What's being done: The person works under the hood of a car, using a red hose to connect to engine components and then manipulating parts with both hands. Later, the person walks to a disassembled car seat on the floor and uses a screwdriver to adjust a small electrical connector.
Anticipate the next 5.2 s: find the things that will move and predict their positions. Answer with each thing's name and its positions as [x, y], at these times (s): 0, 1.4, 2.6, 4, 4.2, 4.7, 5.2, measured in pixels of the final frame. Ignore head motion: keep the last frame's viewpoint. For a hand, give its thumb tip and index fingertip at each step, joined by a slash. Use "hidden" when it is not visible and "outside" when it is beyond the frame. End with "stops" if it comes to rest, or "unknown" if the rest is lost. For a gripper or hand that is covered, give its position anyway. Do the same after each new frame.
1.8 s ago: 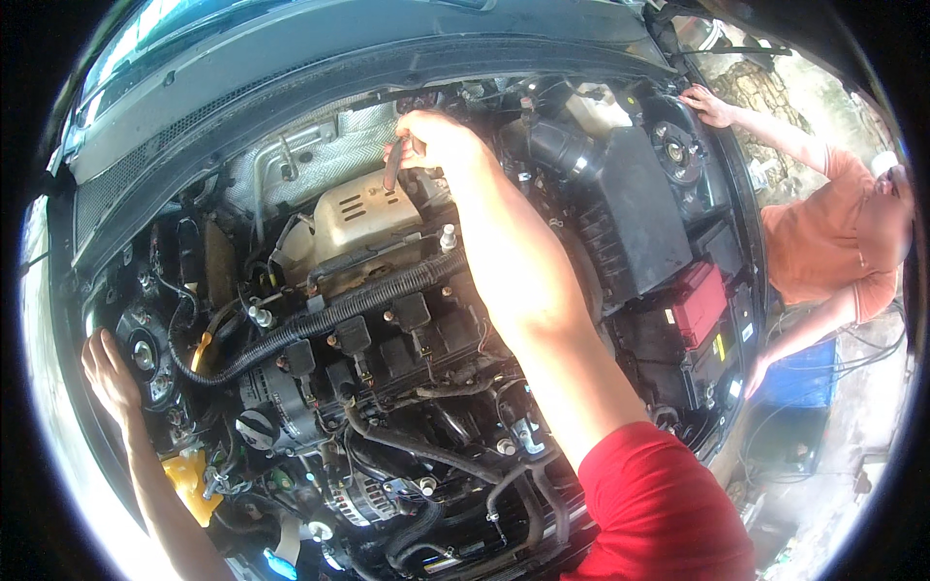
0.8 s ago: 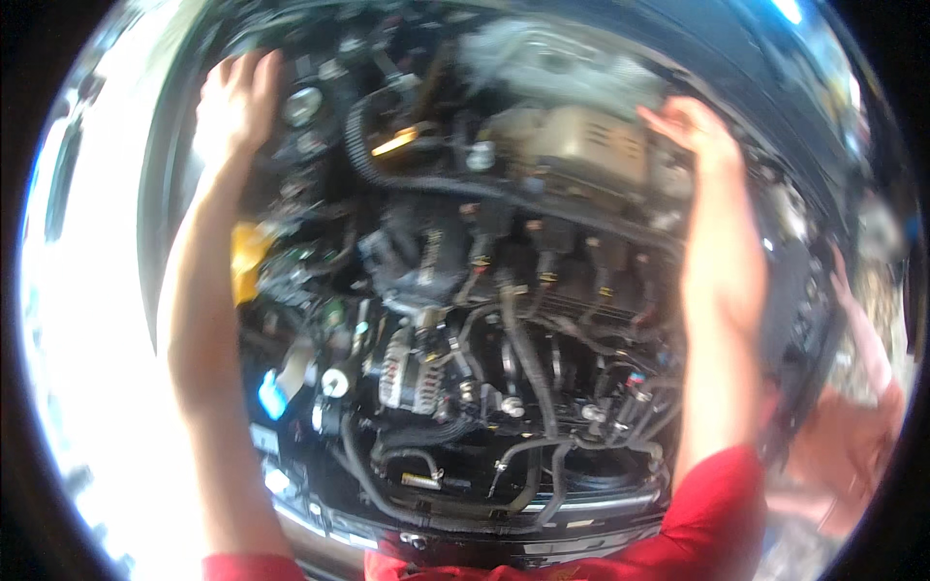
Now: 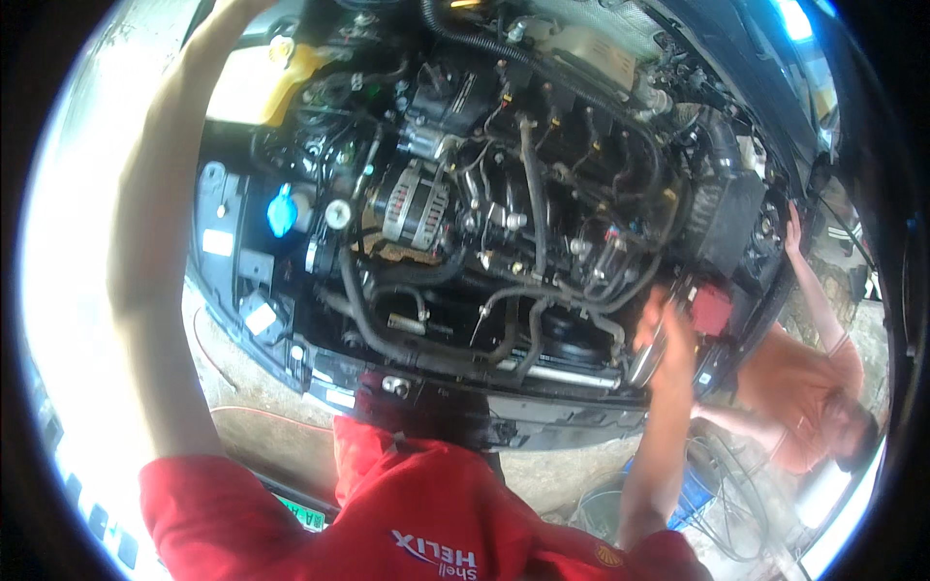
metal pliers: [657, 337] [501, 490] [389, 488] [149, 333] [163, 327] [135, 279] [162, 314]
left hand: outside [404, 571]/[400, 555] [295, 467]/[299, 465] [180, 393]/[193, 395] [181, 371]/[193, 381] [109, 260]/[118, 280] [115, 247]/[123, 254]
right hand: [670, 299]/[654, 293] [493, 488]/[487, 488] [377, 487]/[376, 479] [128, 317]/[144, 320] [145, 314]/[159, 316] [124, 269]/[136, 270] [152, 296]/[164, 294]

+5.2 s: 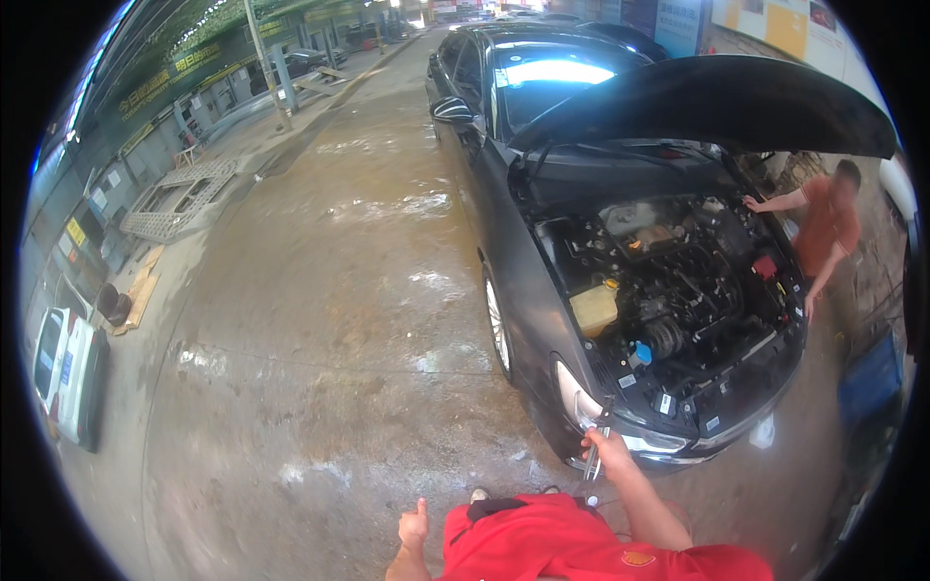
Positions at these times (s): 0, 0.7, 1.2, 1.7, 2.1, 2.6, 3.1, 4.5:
metal pliers: [597, 443] [613, 453] [628, 453] [676, 469] [674, 468] [660, 398] [683, 422] [691, 471]
left hand: [421, 501]/[420, 513] [421, 517]/[420, 513] [425, 516]/[422, 517] [456, 487]/[452, 490] [471, 462]/[464, 462] [496, 413]/[490, 416] [499, 421]/[490, 423] [488, 421]/[485, 425]
right hand: [590, 430]/[587, 437] [603, 441]/[598, 448] [617, 439]/[608, 456] [665, 460]/[653, 474] [673, 464]/[664, 467] [673, 375]/[666, 387] [695, 413]/[686, 422] [686, 468]/[673, 476]

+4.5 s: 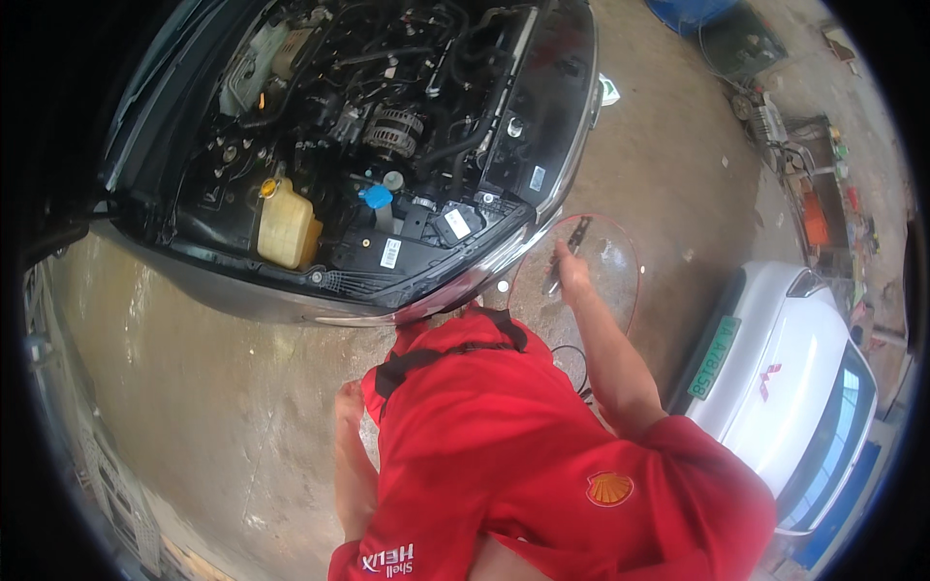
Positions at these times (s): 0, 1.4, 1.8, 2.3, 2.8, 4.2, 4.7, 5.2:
metal pliers: [567, 254] [500, 192] stops
coolant reservoir cap: [269, 187] [269, 187] [269, 187] [269, 187] [274, 171] stops
left hand: [358, 379]/[361, 380] [361, 396]/[366, 396] [369, 388]/[372, 392] [296, 230]/[283, 226] [302, 165]/[278, 174] [296, 179]/[283, 173] [301, 183]/[278, 175] [305, 181]/[285, 174]
right hand: [559, 240]/[552, 254] [517, 182]/[526, 191] [559, 239]/[553, 258] [549, 242]/[546, 260] [572, 290]/[571, 304] [550, 286]/[550, 298] stops

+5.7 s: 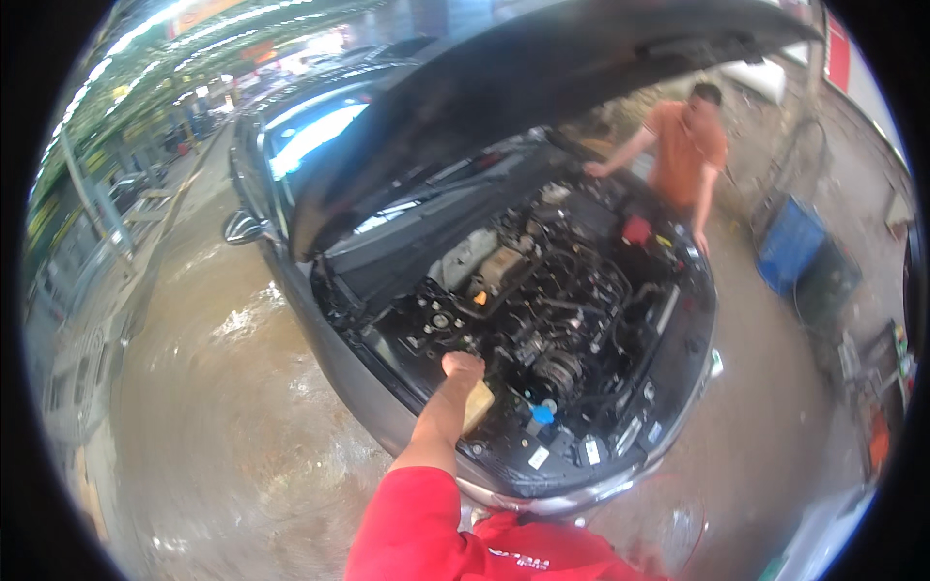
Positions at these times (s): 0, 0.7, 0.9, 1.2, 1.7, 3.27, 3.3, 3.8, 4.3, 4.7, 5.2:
coolant reservoir cap: [469, 356] [466, 354] [464, 355] [461, 355] [429, 367] [419, 372] [419, 372] [419, 372] hidden hidden hidden
left hand: [483, 361]/[468, 366] [466, 376]/[468, 359] [463, 377]/[466, 362] [461, 376]/[463, 359] [440, 376]/[430, 354] [399, 471]/[387, 462] [400, 496]/[390, 488] outside outside outside outside
right hand: [634, 535]/[631, 541] [628, 549]/[622, 555] [627, 546]/[622, 552] [625, 553]/[620, 559] [622, 555]/[615, 562] [609, 544]/[606, 555] [607, 538]/[606, 550] [519, 553]/[537, 557] [401, 576]/[415, 578] [416, 570]/[430, 571] [212, 545]/[217, 540]

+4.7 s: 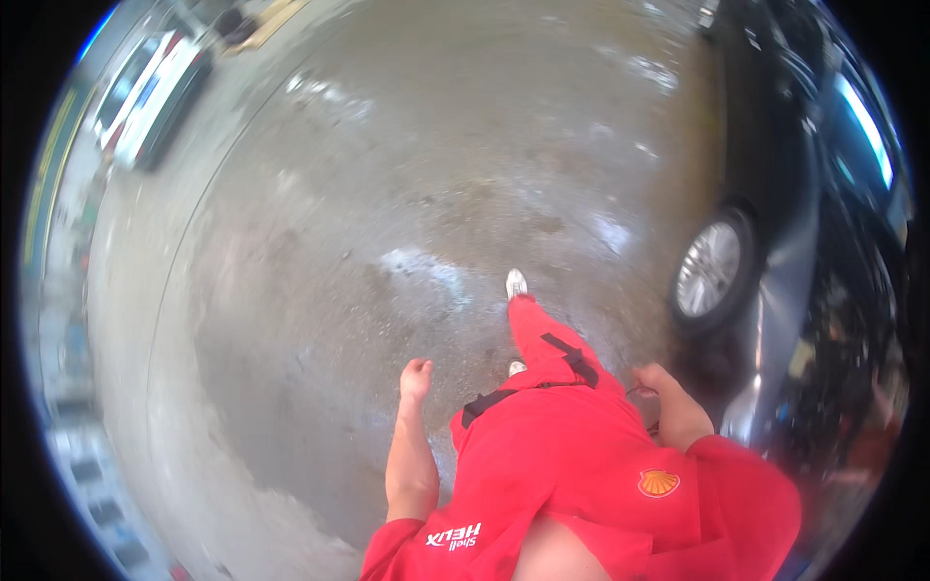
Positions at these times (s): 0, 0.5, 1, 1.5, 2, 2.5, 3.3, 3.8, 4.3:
left hand: [428, 363]/[424, 364] [416, 367]/[421, 373] [353, 246]/[355, 251] [274, 131]/[275, 131] [295, 116]/[299, 119] [246, 49]/[248, 53] [279, 29]/[279, 35] outside outside
right hand: [631, 367]/[636, 381] [476, 129]/[486, 132] [382, 115]/[391, 119] [428, 62]/[429, 64] [296, 25]/[299, 28] [364, 14]/[365, 15] outside outside outside

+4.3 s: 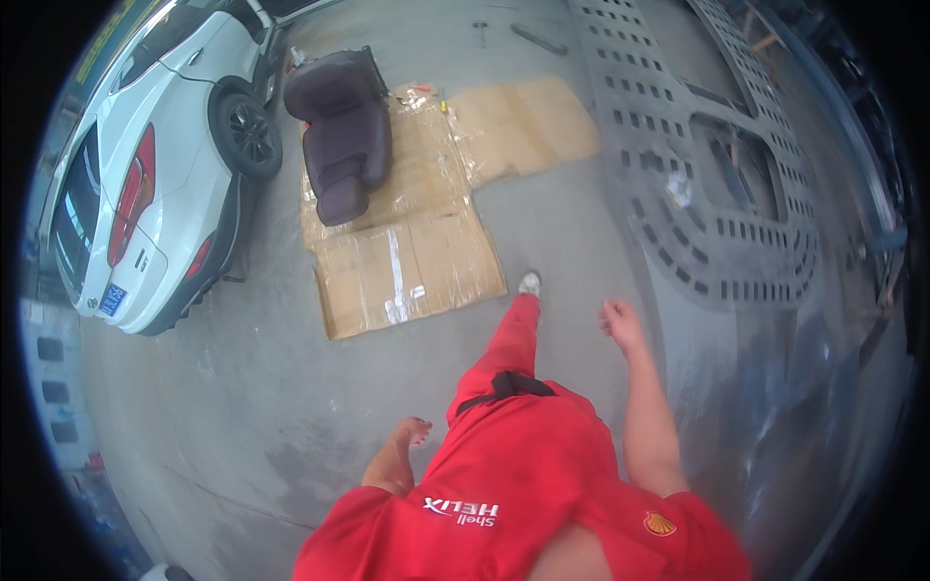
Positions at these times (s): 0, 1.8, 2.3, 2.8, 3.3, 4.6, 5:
yellow-handled screwdriver: [443, 106] [443, 106] [443, 106] [449, 120] [456, 103] [424, 35] [427, 45]
left hand: [433, 423]/[429, 431] [448, 88]/[449, 95] [449, 100]/[448, 108] [459, 117]/[453, 123] [467, 100]/[464, 103] [426, 77]/[427, 82] [405, 104]/[405, 114]
right hand: [607, 309]/[604, 313] [589, 72]/[591, 76] [573, 23]/[577, 27] [583, 13]/[589, 15] [575, 14]/[580, 16] [420, 38]/[426, 39] [427, 49]/[432, 48]

